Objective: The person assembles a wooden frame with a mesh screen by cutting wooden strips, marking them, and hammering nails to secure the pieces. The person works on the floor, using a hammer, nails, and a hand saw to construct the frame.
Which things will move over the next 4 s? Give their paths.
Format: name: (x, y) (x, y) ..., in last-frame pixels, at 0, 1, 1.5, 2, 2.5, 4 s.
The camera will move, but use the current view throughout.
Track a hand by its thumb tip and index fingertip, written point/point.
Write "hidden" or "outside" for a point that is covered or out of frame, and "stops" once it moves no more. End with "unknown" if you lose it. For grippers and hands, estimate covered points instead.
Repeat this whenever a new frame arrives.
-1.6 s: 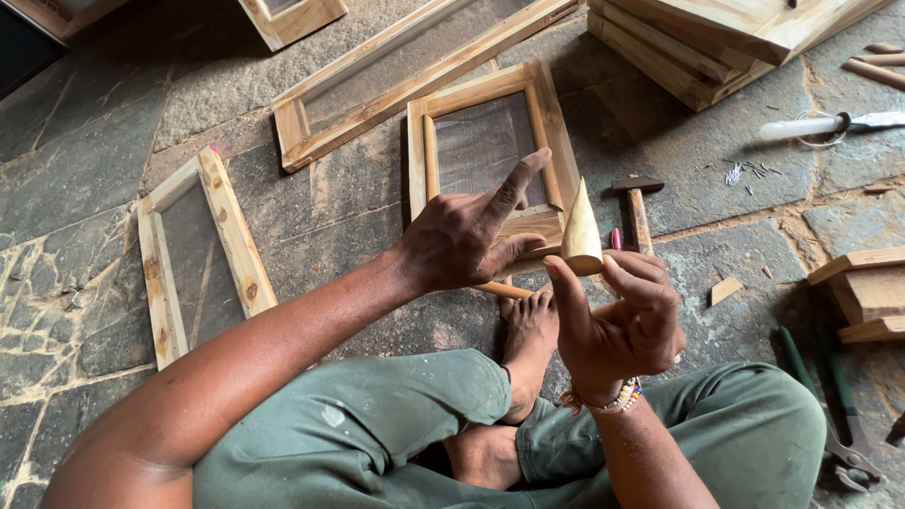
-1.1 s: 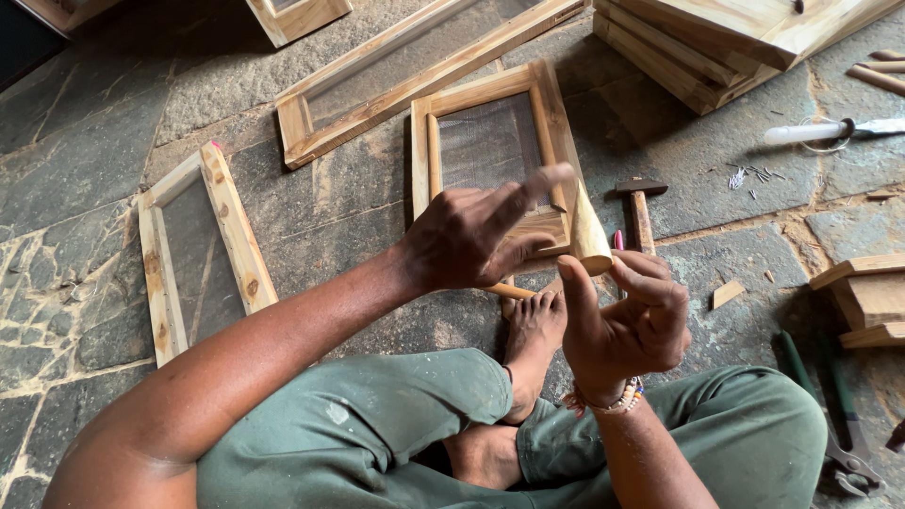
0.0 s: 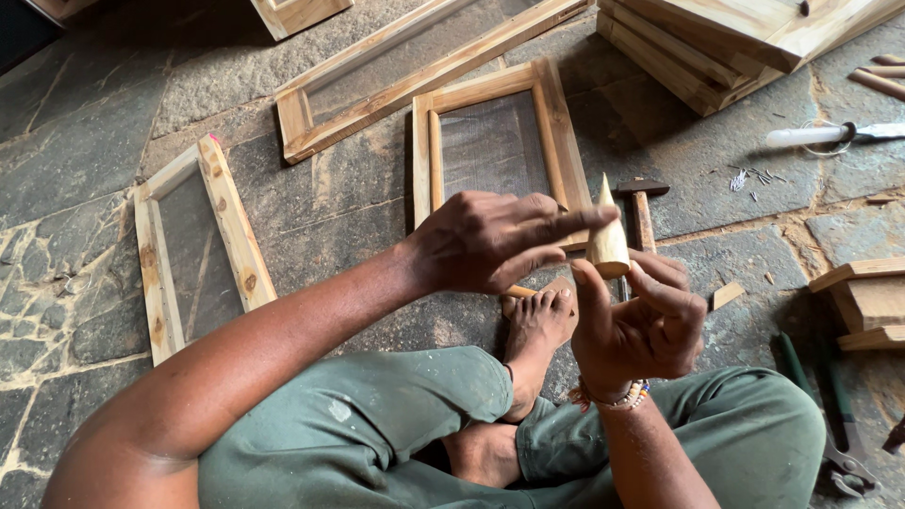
small pointed wooden piece: (607, 239) (556, 198) (550, 197) stops
pen with pink cap: hidden hidden (621, 248) (719, 180) (694, 218) (691, 229)
left hand: (565, 265)/(598, 211) (542, 206)/(562, 184) (539, 202)/(553, 184) (535, 210)/(551, 190) (541, 216)/(560, 196) (539, 216)/(553, 189)
right hand: (580, 267)/(638, 276) (593, 220)/(610, 222) (619, 270)/(623, 276) (662, 202)/(670, 194) (632, 225)/(653, 210) (619, 229)/(644, 215)

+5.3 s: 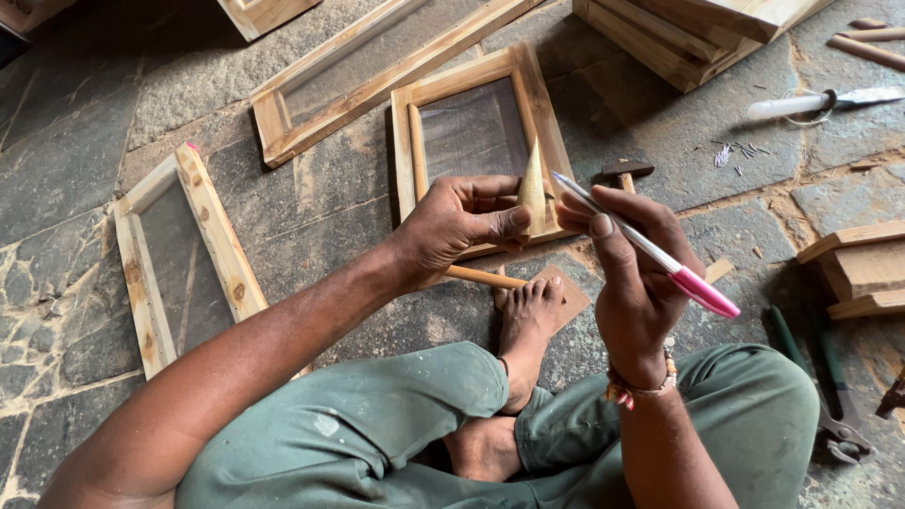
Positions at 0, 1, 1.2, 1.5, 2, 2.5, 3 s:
small pointed wooden piece: (532, 191) (526, 200) (527, 204) (528, 192) (517, 166) (528, 169) (531, 172)
pen with pink cap: (645, 246) (611, 236) (605, 240) (598, 240) (614, 236) (608, 256) (625, 244)
left hand: (522, 216)/(542, 199) (508, 198)/(517, 175) (512, 196)/(526, 184) (519, 212)/(537, 180) (513, 202)/(506, 173) (523, 208)/(510, 172) (520, 207)/(511, 173)
right hand: (607, 221)/(607, 193) (538, 239)/(578, 182) (528, 239)/(574, 184) (528, 234)/(573, 186) (578, 210)/(588, 178) (568, 222)/(555, 189) (586, 209)/(571, 182)

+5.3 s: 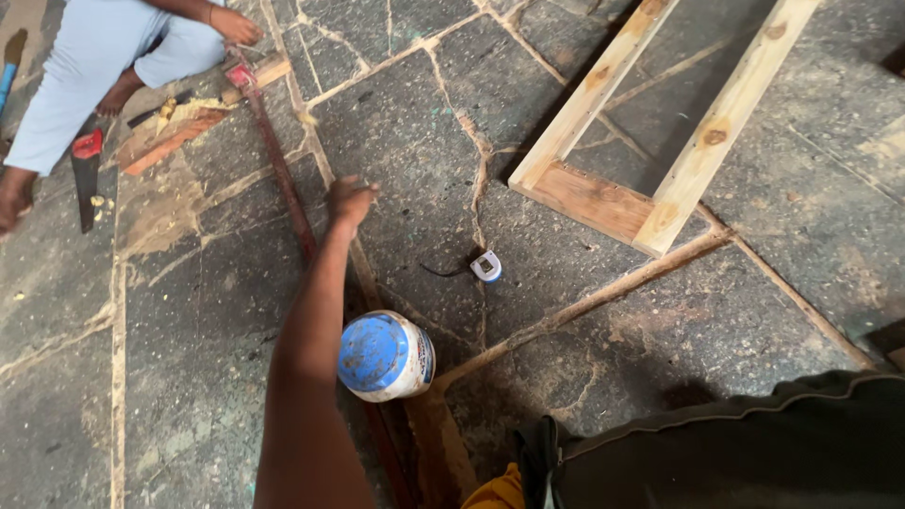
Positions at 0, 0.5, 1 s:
left hand: (381, 183)/(358, 181) (522, 215)/(506, 189) (639, 317)/(635, 289)

